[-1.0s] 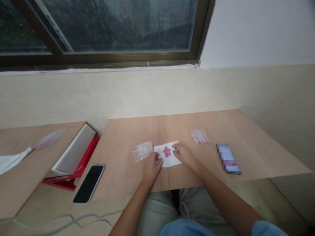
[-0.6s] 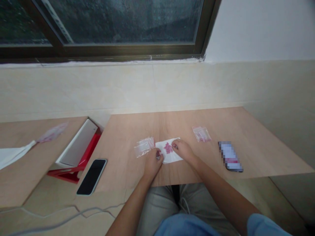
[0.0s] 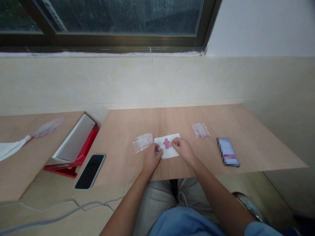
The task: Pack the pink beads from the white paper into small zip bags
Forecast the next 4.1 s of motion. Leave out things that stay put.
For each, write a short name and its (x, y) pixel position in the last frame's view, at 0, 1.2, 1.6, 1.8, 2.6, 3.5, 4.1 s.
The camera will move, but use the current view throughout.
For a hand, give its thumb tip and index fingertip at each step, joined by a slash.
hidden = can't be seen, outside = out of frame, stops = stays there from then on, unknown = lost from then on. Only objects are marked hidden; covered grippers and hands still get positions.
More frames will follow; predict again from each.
right hand: (171, 144)/(170, 145) (172, 148)/(172, 147) (173, 141)/(171, 144) (168, 146)/(167, 148) (166, 146)/(165, 148) (167, 149)/(167, 149) (171, 142)/(170, 143)

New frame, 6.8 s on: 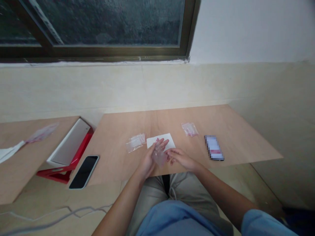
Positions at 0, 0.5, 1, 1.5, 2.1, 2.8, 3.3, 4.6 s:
small clear zip bag: (159, 156) (160, 156) (161, 155) (160, 156) (165, 159) (167, 155) (167, 158) (168, 156)
left hand: (155, 143)/(163, 140) (152, 145)/(160, 142) (155, 148)/(161, 150) (156, 149)/(156, 151) (164, 156)/(165, 157) (161, 152)/(161, 153) (164, 155)/(164, 156) (165, 153)/(165, 155)
right hand: (168, 153)/(165, 156) (165, 156)/(165, 157) (168, 154)/(168, 154) (166, 157)/(167, 158) (167, 157)/(166, 157) (170, 150)/(171, 152) (167, 154)/(168, 155) (168, 152)/(168, 152)

